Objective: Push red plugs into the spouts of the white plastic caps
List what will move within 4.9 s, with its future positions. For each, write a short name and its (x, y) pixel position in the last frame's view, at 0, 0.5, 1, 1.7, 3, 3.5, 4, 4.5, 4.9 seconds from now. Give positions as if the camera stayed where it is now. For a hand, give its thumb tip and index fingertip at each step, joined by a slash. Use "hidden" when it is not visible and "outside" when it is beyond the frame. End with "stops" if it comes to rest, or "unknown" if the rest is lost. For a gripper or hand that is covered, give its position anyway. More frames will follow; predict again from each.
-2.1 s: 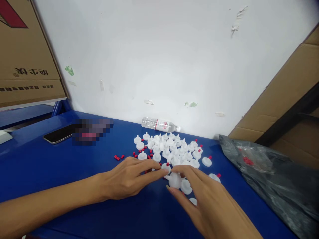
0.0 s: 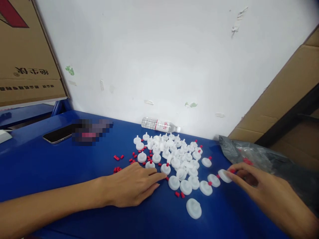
white plastic spout cap: (225, 176) (232, 175) (228, 184) stops
white plastic spout cap: (194, 208) (194, 208) (194, 208) hidden (178, 183) (177, 185) (175, 184) (174, 186) (178, 181)
small red plug: (232, 171) (232, 176) (232, 180) stops
small red plug: (167, 179) (167, 179) (160, 183) hidden hidden hidden hidden hidden hidden
left hand: (156, 186)/(167, 179) (156, 186)/(166, 180) (155, 185)/(159, 185) (156, 188)/(158, 186) (154, 183)/(165, 185) (154, 185)/(166, 186) (155, 191)/(169, 190) (156, 190)/(168, 189) (158, 182)/(166, 180)
right hand: (227, 171)/(230, 173) (237, 168)/(238, 174) (233, 177)/(235, 175) unknown

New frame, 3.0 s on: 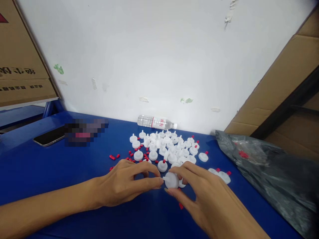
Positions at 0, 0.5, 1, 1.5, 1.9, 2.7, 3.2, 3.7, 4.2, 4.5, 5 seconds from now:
white plastic spout cap: (171, 180) (171, 182) (169, 181) (167, 183) (170, 178) (164, 181) (162, 181) (160, 180) (163, 174) (162, 177) (166, 179)
left hand: (150, 180)/(161, 182) (149, 183)/(162, 183) (150, 188)/(165, 187) (152, 188)/(163, 186) (153, 180)/(161, 177) (150, 175)/(158, 175) (149, 174)/(155, 179) (150, 175)/(153, 185) (153, 169)/(152, 178) (155, 171)/(150, 186) (158, 178)/(152, 190)
right hand: (173, 188)/(168, 173) (173, 189)/(168, 175) (171, 187)/(164, 175) (168, 188)/(164, 178) (170, 188)/(169, 171) (161, 190)/(162, 179) (159, 188)/(160, 181) (158, 187)/(156, 179) (161, 179)/(158, 171) (158, 183)/(156, 175) (167, 183)/(160, 178)

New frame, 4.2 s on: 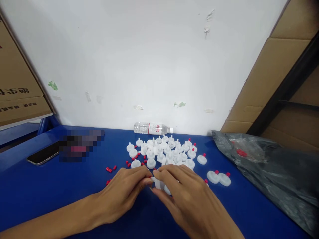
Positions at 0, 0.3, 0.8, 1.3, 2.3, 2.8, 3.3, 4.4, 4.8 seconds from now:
white plastic spout cap: (159, 184) (158, 188) (163, 189) (210, 175) (218, 207) stops
white plastic spout cap: hidden hidden hidden (170, 187) (170, 188) (160, 190) (158, 190) (155, 180) (150, 184)
small red plug: hidden hidden hidden (199, 174) hidden hidden hidden (219, 197) (219, 197)
small red plug: (182, 215) (182, 215) (182, 215) (182, 215) (182, 215) (173, 200) (164, 185) hidden hidden
left hand: (150, 179)/(150, 188) (152, 181)/(148, 198) (154, 189)/(150, 202) (150, 194)/(152, 203) (151, 201)/(175, 182) (154, 200)/(162, 192) (157, 199)/(165, 185) (159, 188)/(166, 171) (159, 201)/(164, 181)
right hand: (158, 189)/(155, 181) (155, 193)/(152, 185) (165, 192)/(157, 188) (203, 175)/(201, 169) (200, 208)/(193, 204) unknown

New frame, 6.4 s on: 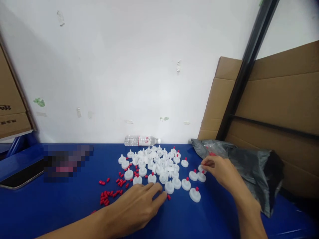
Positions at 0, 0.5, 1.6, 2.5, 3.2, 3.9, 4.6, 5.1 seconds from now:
white plastic spout cap: (169, 187) (169, 187) (168, 174) (160, 176) (156, 174) (186, 158) (194, 164) (192, 166)
small red plug: hidden hidden hidden (155, 176) (150, 173) (179, 155) (196, 162) (194, 164)
left hand: (154, 204)/(164, 199) (160, 202)/(165, 198) (157, 186)/(161, 182) (154, 182)/(157, 179) (151, 173)/(150, 179) (157, 195)/(165, 187) (161, 212)/(171, 208) (161, 210)/(165, 212)
right hand: (204, 166)/(202, 167) (178, 168)/(177, 169) (167, 176)/(165, 175) (162, 182)/(156, 180) (158, 182)/(152, 164) (184, 159)/(182, 157) (197, 163)/(193, 165) (195, 164)/(191, 165)

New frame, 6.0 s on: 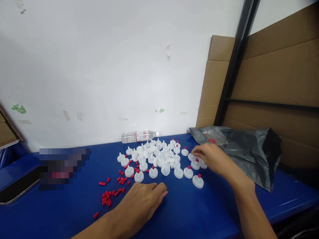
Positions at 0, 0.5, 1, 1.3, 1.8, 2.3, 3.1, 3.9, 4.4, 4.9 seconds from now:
white plastic spout cap: (178, 173) (178, 173) (178, 169) (178, 159) (178, 156) (179, 159) (173, 160) (164, 168) (156, 164) (162, 172)
small red plug: hidden hidden hidden (143, 197) (154, 226) (154, 226) hidden (157, 174) (157, 168) (159, 169)
left hand: (164, 192)/(164, 196) (162, 187)/(161, 195) (161, 174)/(151, 208) (160, 168)/(152, 200) (165, 177)/(154, 196) (174, 231)/(168, 221) (156, 178)/(163, 175) (159, 176)/(160, 174) (158, 168)/(154, 163) (161, 175)/(166, 180)
right hand: (195, 152)/(192, 157) (182, 158)/(181, 159) (180, 164)/(180, 167) (180, 154)/(181, 157) (180, 153)/(181, 155) (178, 155)/(181, 158) (171, 161)/(169, 159) (163, 173)/(156, 168) (160, 171)/(156, 169) (158, 180)/(152, 176)

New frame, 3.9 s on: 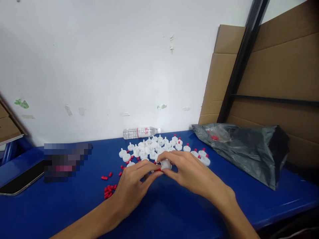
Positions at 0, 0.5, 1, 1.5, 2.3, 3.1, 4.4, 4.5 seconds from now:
white plastic spout cap: (166, 164) (158, 160) (164, 167) (160, 163) (193, 147) hidden hidden hidden
white plastic spout cap: hidden hidden hidden hidden (178, 162) (178, 162) (161, 159) (161, 159)
small red plug: (159, 170) (159, 164) (161, 165) (162, 166) (195, 143) hidden hidden hidden
left hand: (160, 171)/(162, 170) (159, 164)/(156, 158) (163, 171)/(167, 176) (159, 166)/(168, 169) (155, 181)/(162, 183) (150, 168)/(156, 168) (147, 158)/(154, 151) (148, 160)/(155, 156)
right hand: (165, 169)/(158, 164) (162, 167)/(158, 165) (160, 175)/(153, 171) (166, 168)/(162, 166) (192, 143)/(193, 142) (181, 155)/(179, 161) (160, 163)/(157, 155) (161, 164)/(158, 155)

